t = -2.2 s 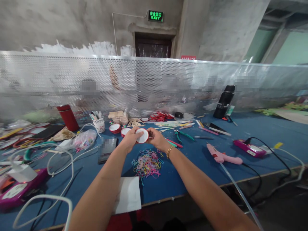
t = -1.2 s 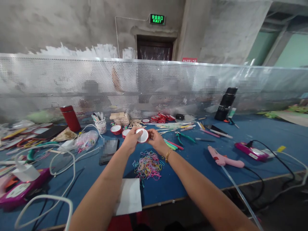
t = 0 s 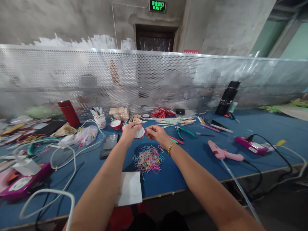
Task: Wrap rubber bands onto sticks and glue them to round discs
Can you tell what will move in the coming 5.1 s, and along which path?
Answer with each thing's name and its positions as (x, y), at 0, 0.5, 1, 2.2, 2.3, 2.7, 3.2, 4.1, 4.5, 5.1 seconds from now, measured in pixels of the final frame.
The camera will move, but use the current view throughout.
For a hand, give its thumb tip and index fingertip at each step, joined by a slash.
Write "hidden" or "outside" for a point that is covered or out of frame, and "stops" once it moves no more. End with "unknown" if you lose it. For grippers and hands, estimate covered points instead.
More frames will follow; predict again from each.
round white disc with red rim: (139, 132) (141, 135) (143, 137) (142, 138) (142, 137) (144, 132) (141, 130) (146, 134) (144, 135) (136, 130)
left hand: (144, 126)/(142, 126) (144, 129)/(144, 129) (144, 130)/(144, 133) (145, 130)/(143, 132) unknown
right hand: (147, 130)/(147, 130) (145, 133)/(147, 131) (146, 134)/(147, 134) (144, 136)/(148, 139) (145, 135)/(148, 138) (147, 131)/(149, 135) (158, 145)/(155, 143) (149, 131)/(148, 131) (146, 131)/(145, 130) (142, 138)/(139, 138)

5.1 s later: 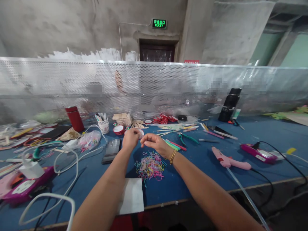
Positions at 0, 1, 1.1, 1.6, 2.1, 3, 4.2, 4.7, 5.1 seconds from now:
round white disc with red rim: (139, 135) (145, 136) (145, 136) (146, 137) (146, 137) (147, 137) (140, 131) (145, 137) (145, 138)
left hand: (139, 134)/(140, 134) (146, 136)/(145, 130) (146, 136)/(146, 130) (147, 137)/(146, 132) (149, 136)/(147, 131) (150, 137)/(147, 132) (140, 126)/(139, 127) (145, 132)/(147, 129) (146, 132)/(146, 132)
right hand: (144, 142)/(141, 142) (145, 146)/(146, 129) (145, 146)/(146, 129) (145, 147)/(147, 131) (146, 146)/(148, 130) (146, 146)/(148, 131) (148, 136)/(149, 136) (149, 135)/(151, 138) (150, 137)/(151, 139)

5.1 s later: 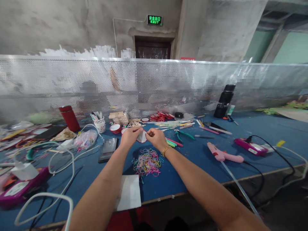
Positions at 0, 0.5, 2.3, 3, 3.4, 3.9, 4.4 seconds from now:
left hand: (142, 129)/(143, 129) (142, 130)/(143, 131) (147, 137)/(145, 126) (138, 130)/(138, 129) (138, 131)/(139, 128) (138, 131)/(137, 123) (138, 132)/(140, 121)
right hand: (146, 134)/(148, 137) (146, 135)/(148, 138) (150, 131)/(151, 133) (151, 145)/(150, 144) (147, 151)/(147, 150) (148, 146)/(147, 146) (143, 151)/(142, 149)

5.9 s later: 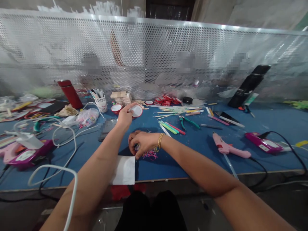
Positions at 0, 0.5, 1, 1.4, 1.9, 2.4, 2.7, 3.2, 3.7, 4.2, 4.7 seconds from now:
round white disc with red rim: (136, 111) (137, 112) (137, 112) (135, 111) (131, 108) (130, 109) (131, 108) (131, 109) (133, 110) (132, 109) (135, 111)
pile of colorful rubber bands: (148, 147) (149, 142) (150, 138) (145, 133) (143, 127) (143, 123) (142, 120) (145, 119) (145, 119) (146, 118) (148, 119)
left hand: (135, 112)/(137, 104) (136, 112)/(137, 104) (135, 111)/(137, 104) (134, 111)/(135, 103) (130, 110)/(131, 101) (129, 110)/(130, 101) (128, 110)/(130, 101) (130, 110)/(131, 101) (132, 111)/(133, 103) (131, 110)/(133, 102) (134, 112)/(136, 104)
right hand: (137, 160)/(135, 155) (150, 153)/(140, 134) (147, 134)/(142, 128) (156, 157)/(148, 161) (142, 122)/(138, 122) (135, 133)/(132, 127) (136, 121)/(134, 116) (137, 136)/(149, 125) (131, 137)/(134, 128) (131, 128)/(134, 121) (142, 127)/(150, 121)

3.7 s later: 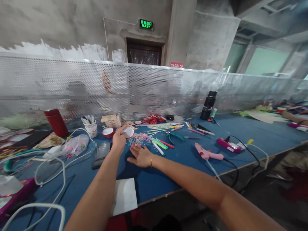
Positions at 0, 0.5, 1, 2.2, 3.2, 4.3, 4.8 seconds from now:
round white disc with red rim: (128, 132) (128, 131) (131, 133) (132, 136) (132, 138) (135, 138) (136, 138)
pile of colorful rubber bands: (140, 139) (141, 138) (143, 138) (146, 137) stops
left hand: (128, 133)/(128, 126) (127, 132)/(127, 125) (130, 133)/(131, 126) (130, 137)/(133, 129) (133, 137)/(134, 134) (136, 137)/(136, 137) (136, 136)/(132, 133)
right hand: (129, 159)/(130, 149) (128, 150)/(129, 142) (137, 147)/(144, 140) (142, 140)/(141, 142) (142, 138)/(143, 140) (141, 135)/(136, 132) (137, 152)/(136, 129)

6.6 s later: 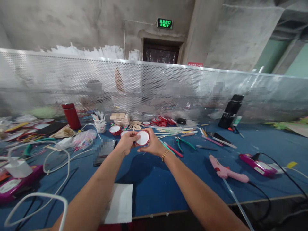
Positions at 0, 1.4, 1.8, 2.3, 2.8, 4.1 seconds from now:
round white disc with red rim: (142, 138) (141, 139) (141, 137) (141, 141) (136, 133) (136, 132)
left hand: (142, 136)/(139, 135) (142, 135)/(138, 134) (141, 134)/(137, 133) (142, 139)/(139, 138) (135, 133)/(133, 132) (137, 132)/(132, 132)
right hand: (138, 152)/(143, 130) (138, 151)/(139, 133) (143, 140)/(145, 136) (145, 135)/(145, 140) (147, 145)/(149, 147) (152, 144)/(146, 145)

